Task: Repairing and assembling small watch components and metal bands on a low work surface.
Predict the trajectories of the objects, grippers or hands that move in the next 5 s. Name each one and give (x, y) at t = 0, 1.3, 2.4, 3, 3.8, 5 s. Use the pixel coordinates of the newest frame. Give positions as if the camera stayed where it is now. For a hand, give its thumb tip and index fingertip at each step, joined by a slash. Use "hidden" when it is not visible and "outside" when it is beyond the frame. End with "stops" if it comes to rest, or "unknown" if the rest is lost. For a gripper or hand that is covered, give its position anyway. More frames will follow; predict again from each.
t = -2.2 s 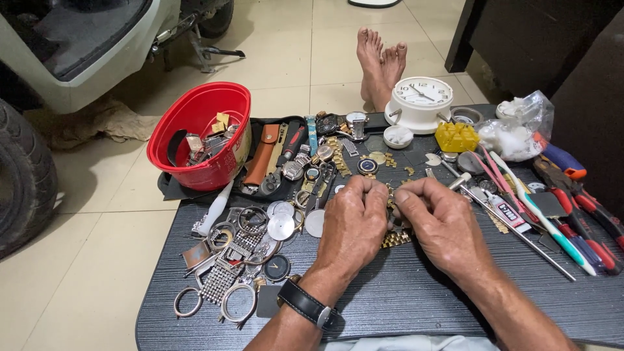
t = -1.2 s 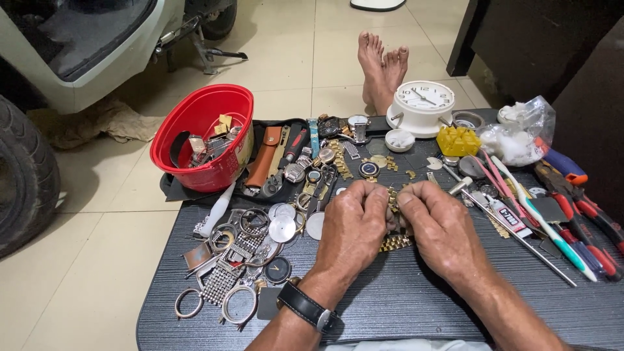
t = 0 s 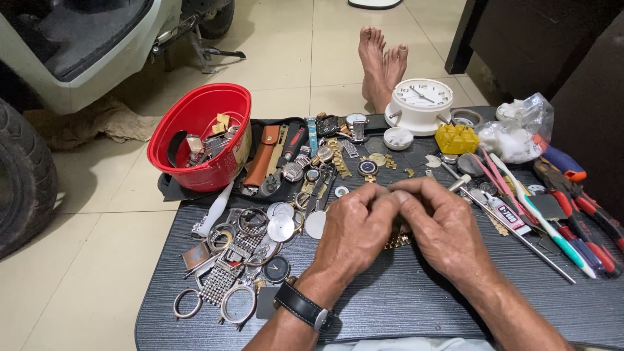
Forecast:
gold metal watch band: (397, 237) hidden (406, 219) (406, 218) (407, 218) (390, 202)
small watchmaker's hammer: (513, 229) (513, 229) (469, 195) (437, 215) (440, 209) (467, 243)
left hand: (385, 199)/(398, 208) (373, 186)/(375, 189) (400, 225)/(400, 226) (401, 222)/(399, 224) (399, 221)/(400, 221) (386, 206)/(386, 210)
right hand: (398, 197)/(388, 189) (393, 240)/(392, 233) (477, 206)/(488, 213) (450, 226)/(454, 228) (452, 215)/(458, 222) (491, 219)/(495, 224)

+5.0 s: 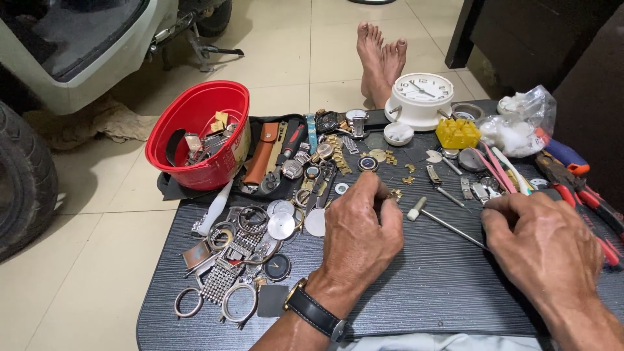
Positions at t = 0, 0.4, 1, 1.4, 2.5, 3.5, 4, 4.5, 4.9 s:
gold metal watch band: (390, 198) (389, 200) (386, 196) (382, 194) (374, 181) (380, 190) stops
left hand: (386, 202)/(386, 206) (390, 205)/(391, 200) (388, 202)/(388, 197) (386, 200)/(387, 185) (378, 192)/(370, 168) (376, 195)/(374, 174) (380, 193)/(380, 182) (376, 196)/(381, 183) (378, 195)/(377, 179)
right hand: (492, 214)/(497, 219) (485, 214)/(494, 228) (500, 203)/(500, 209) (459, 187)/(467, 171) (446, 197)/(444, 173) (429, 207)/(426, 195) (412, 209)/(421, 185) (419, 164)/(419, 163) (416, 179)/(418, 176)

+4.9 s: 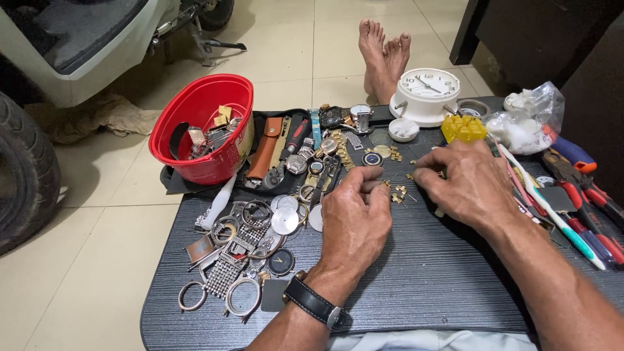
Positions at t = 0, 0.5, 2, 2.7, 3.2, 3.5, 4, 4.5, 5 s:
gold metal watch band: (384, 184) (385, 185) (399, 189) (399, 188) (405, 185) (408, 184) (375, 212) (371, 200) (371, 211)
small gold band link: (410, 176) (416, 163) (406, 185) (403, 186) (409, 183) (411, 182) hidden hidden hidden
left hand: (382, 190)/(380, 174) (382, 192)/(380, 175) (390, 194)/(388, 176) (392, 193)/(392, 188) (397, 194)/(392, 174) (402, 190)/(404, 183) (355, 175)/(357, 170) (357, 175)/(359, 174) (355, 172)/(355, 168)
right hand: (420, 175)/(421, 172) (422, 169)/(430, 169) (413, 192)/(408, 181) (408, 200)/(413, 170) (415, 196)/(427, 178) (417, 198)/(429, 185) (403, 220)/(394, 216) (405, 212)/(402, 201) (422, 202)/(424, 197)

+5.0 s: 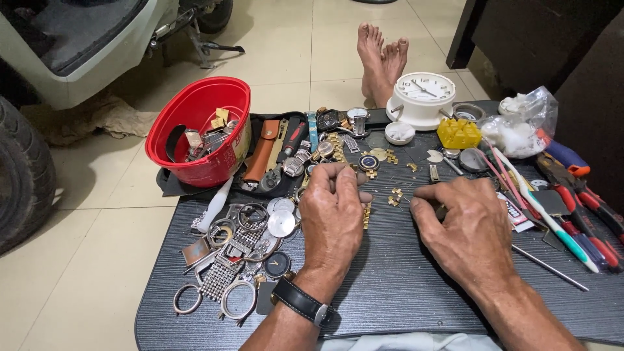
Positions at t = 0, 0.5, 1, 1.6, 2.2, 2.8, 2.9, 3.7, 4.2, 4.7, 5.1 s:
gold metal watch band: (367, 214) (386, 184) (380, 183) (379, 180) (379, 180) (380, 181) (380, 181) (386, 187) (390, 192) stops
left hand: (351, 175)/(351, 171) (379, 188)/(382, 189) (373, 185)/(375, 186) (373, 186)/(376, 186) (374, 186)/(377, 187) (374, 186)/(377, 186) (373, 187)/(376, 187) (376, 187)/(377, 187) (377, 189)/(385, 192) stops
right hand: (417, 204)/(420, 199) (419, 199)/(424, 201) (411, 199)/(417, 209) (404, 207)/(410, 206) (419, 194)/(421, 198) (412, 207)/(418, 209) (409, 206)/(419, 214) (406, 199)/(407, 185) (410, 193)/(415, 178) (406, 195)/(418, 181) (405, 194)/(416, 181)

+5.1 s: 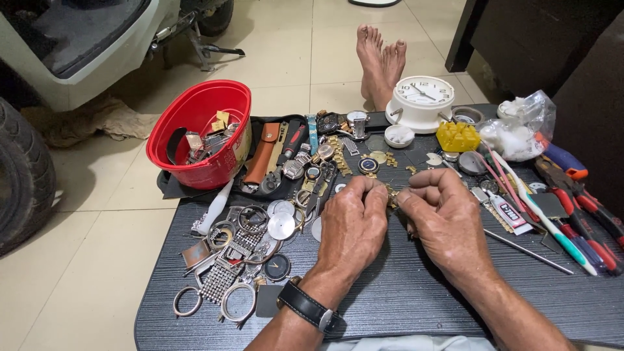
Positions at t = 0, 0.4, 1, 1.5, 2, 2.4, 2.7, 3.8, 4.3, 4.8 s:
gold metal watch band: (392, 197) (393, 198) (396, 200) (393, 200) (392, 198) (392, 199) (392, 198) (394, 197) (390, 202) (390, 212)
right hand: (404, 197)/(415, 184) (409, 198)/(416, 185) (409, 203)/(400, 189) (405, 202)/(413, 183) (404, 201)/(413, 185) (404, 200)/(413, 186) (403, 200)/(413, 187) (404, 198)/(405, 183) (395, 200)/(389, 190) (396, 199)/(394, 189)

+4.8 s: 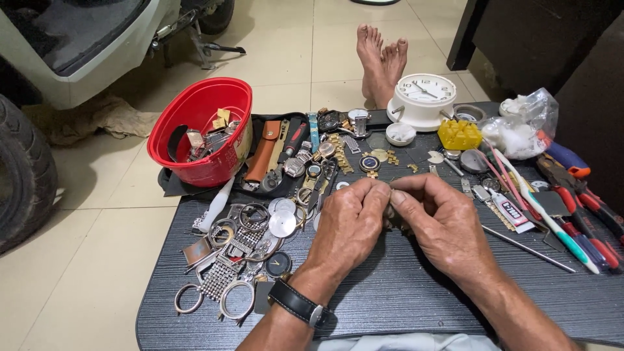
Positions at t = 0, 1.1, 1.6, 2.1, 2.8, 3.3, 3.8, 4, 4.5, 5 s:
gold metal watch band: (390, 210) (399, 195) (399, 209) (398, 210) (393, 212) (395, 214) (396, 214) (395, 213) (392, 201) (390, 209)
small watchmaker's hammer: (507, 239) (507, 239) (448, 205) (438, 201) (425, 206) (420, 204) (419, 204) (418, 205) (451, 197) (424, 201)
left hand: (379, 191)/(393, 201) (391, 201)/(391, 204) (397, 216)/(393, 221) (394, 217)/(392, 214) (385, 217)/(384, 217) (388, 219)/(385, 221) (386, 219)/(385, 222) (388, 218)/(384, 221) (385, 202)/(387, 203) (387, 215)/(385, 214)
right hand: (396, 196)/(394, 186) (434, 199)/(433, 187) (457, 214)/(464, 225) (448, 213)/(450, 215) (437, 219)/(436, 219) (433, 216)/(434, 217) (431, 217)/(433, 218) (430, 217)/(432, 218) (464, 204)/(472, 205) (433, 215)/(434, 210)

